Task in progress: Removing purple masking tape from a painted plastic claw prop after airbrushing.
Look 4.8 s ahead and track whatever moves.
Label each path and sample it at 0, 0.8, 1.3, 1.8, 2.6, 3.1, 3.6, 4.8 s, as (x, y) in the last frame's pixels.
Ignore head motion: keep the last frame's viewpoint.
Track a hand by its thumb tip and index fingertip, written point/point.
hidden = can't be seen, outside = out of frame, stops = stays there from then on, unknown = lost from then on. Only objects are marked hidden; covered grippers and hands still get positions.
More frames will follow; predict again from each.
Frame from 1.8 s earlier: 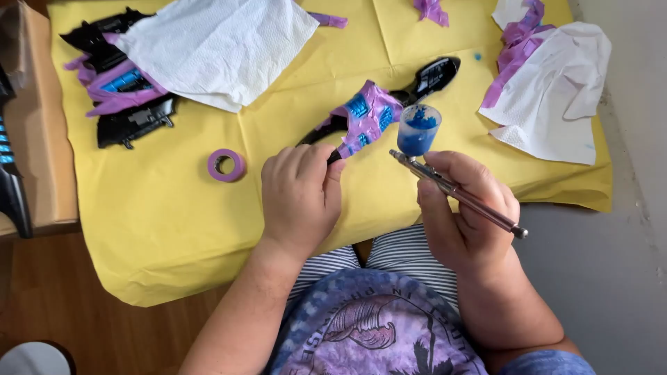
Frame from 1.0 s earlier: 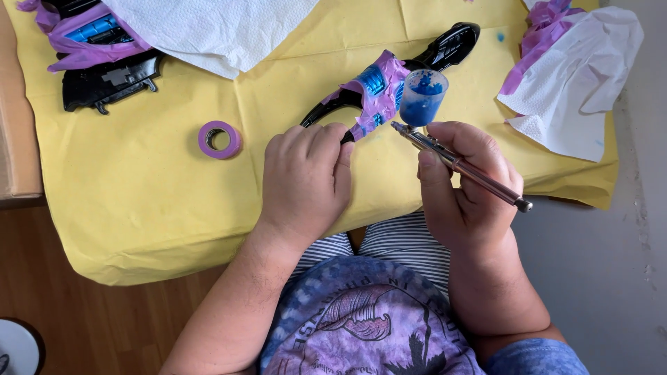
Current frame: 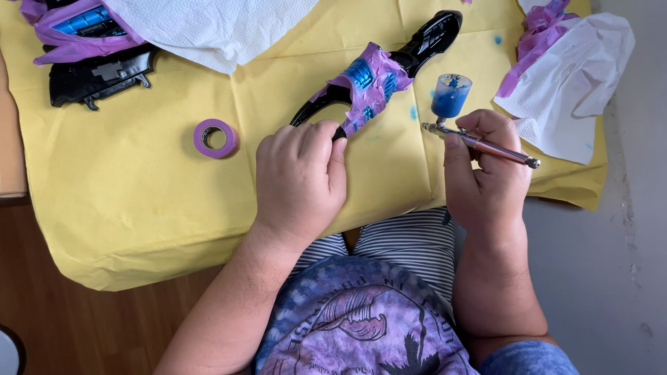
airbrush with blue paint cup: (467, 140) (434, 145) (430, 144) (430, 145) (432, 145) (430, 148) stops
right hand: (460, 131)/(463, 119) (417, 136)/(422, 117) (415, 136)/(422, 119) (419, 133)/(426, 119) (419, 136)/(428, 123) (416, 139)/(425, 126) stops

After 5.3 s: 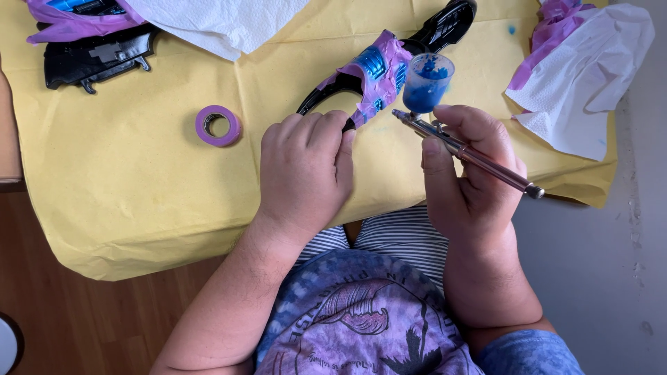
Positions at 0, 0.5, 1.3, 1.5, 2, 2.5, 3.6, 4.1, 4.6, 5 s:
left hand: (349, 133)/(345, 123) (348, 135)/(345, 123) (348, 135)/(345, 125) (349, 135)/(346, 123) (348, 131)/(344, 122) (347, 128)/(344, 117) (348, 129)/(346, 108) (349, 129)/(345, 112) (351, 129)/(348, 111) (353, 130)/(345, 122)

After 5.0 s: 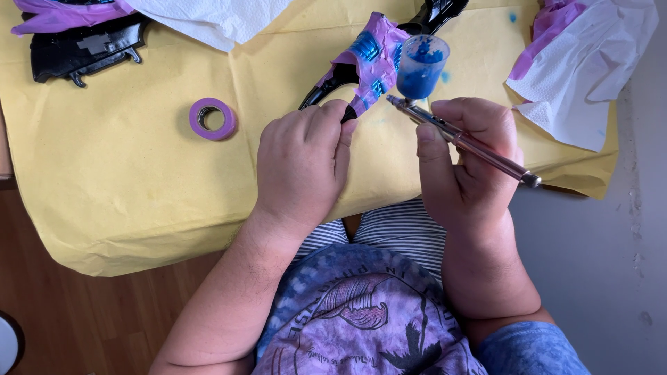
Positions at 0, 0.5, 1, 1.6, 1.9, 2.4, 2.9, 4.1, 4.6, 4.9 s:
black plastic claw prop with purple masking tape: (380, 52) (380, 52) (380, 52) (377, 51) (386, 55) (388, 55) (387, 57) (396, 85) stops
airbrush with blue paint cup: (446, 129) (446, 130) (446, 129) (450, 135) (460, 144) (464, 145) (461, 142) (422, 163) stops
left hand: (350, 122)/(342, 113) (348, 123)/(343, 110) (348, 123)/(341, 118) (359, 125)/(347, 97) (377, 123)/(360, 98) (381, 121)/(366, 100) (377, 125)/(363, 103) (319, 117)/(327, 118) stops
right hand: (429, 129)/(442, 110) (429, 130)/(445, 111) (432, 128)/(444, 110) (437, 133)/(450, 109) (448, 142)/(460, 119) (450, 142)/(465, 128) (451, 140)/(465, 128) (404, 159)/(414, 140) (407, 152)/(412, 142) (405, 151)/(410, 143)

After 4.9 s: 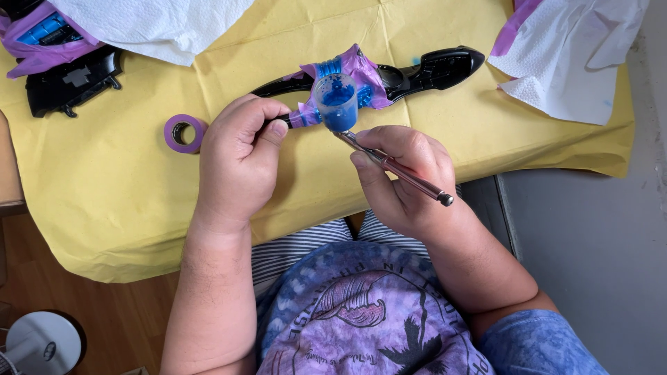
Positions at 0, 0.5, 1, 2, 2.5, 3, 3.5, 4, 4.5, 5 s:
black plastic claw prop with purple masking tape: (352, 80) (356, 91) (355, 93) (357, 94) (343, 95) (327, 96) (317, 87) (308, 106) (311, 110) (328, 99)
airbrush with blue paint cup: (376, 157) (400, 180) (388, 178) (377, 171) (441, 172) (456, 225) (465, 211) (452, 190) (435, 205) (426, 192)
left hand: (280, 119)/(290, 120) (273, 121)/(284, 123) (276, 121)/(287, 122) (278, 122)/(288, 123) (273, 122)/(284, 125) (255, 127)/(264, 126) (260, 138)/(266, 144) (264, 164)/(270, 164) (267, 161)/(270, 163) (284, 161)/(288, 156)
right hand: (359, 148)/(362, 140) (367, 159)/(365, 145) (369, 166)/(363, 152) (359, 163)/(363, 153) (388, 165)/(400, 143) (429, 216)/(427, 191) (437, 201)/(435, 175) (424, 181)/(420, 158) (413, 199)/(400, 175) (406, 183)/(395, 163)

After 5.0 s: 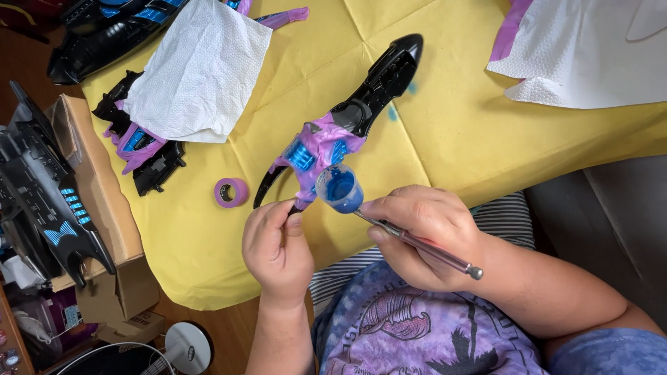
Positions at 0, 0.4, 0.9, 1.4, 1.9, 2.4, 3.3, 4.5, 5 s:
black plastic claw prop with purple masking tape: (322, 147) (314, 136) (315, 135) (315, 135) (305, 132) (304, 133) (298, 128) (292, 132) (294, 168)
airbrush with blue paint cup: (398, 233) (385, 215) (381, 209) (383, 210) (521, 176) outside hidden hidden hidden
left hand: (291, 209)/(295, 204) (305, 205)/(304, 192) (308, 205)/(308, 189) (309, 204)/(308, 189) (287, 193)/(288, 186) (290, 195)/(286, 182) (288, 194)/(284, 181) (285, 188)/(283, 183) (257, 217)/(260, 211)
right hand: (377, 227)/(365, 209) (367, 206)/(357, 193) (363, 201)/(359, 190) (366, 202)/(369, 193) (498, 160)/(488, 148) outside unknown

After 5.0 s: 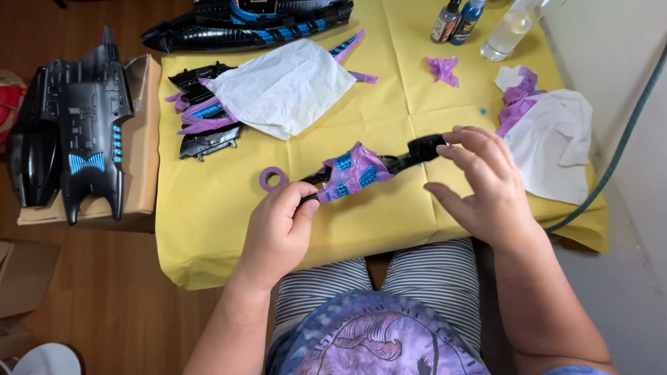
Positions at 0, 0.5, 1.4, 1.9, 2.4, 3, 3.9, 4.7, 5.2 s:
black plastic claw prop with purple masking tape: (357, 170) (372, 187) (385, 202) (389, 182) (395, 185) (375, 178) (402, 198) (404, 201) (409, 191)
left hand: (312, 199)/(315, 195) (317, 205)/(321, 205) (322, 213)/(335, 219) (409, 239)/(389, 175) (409, 239)/(402, 192) (396, 226)/(385, 184) (410, 235)/(395, 189) (405, 231)/(390, 188) (414, 239)/(399, 195)
right hand: (429, 177)/(442, 146) (431, 215)/(438, 167) (417, 214)/(426, 183) (383, 246)/(390, 228) (378, 239)/(386, 225) (398, 243)/(411, 209) (428, 215)/(436, 210) (433, 216)/(438, 225) (424, 233)/(431, 237)

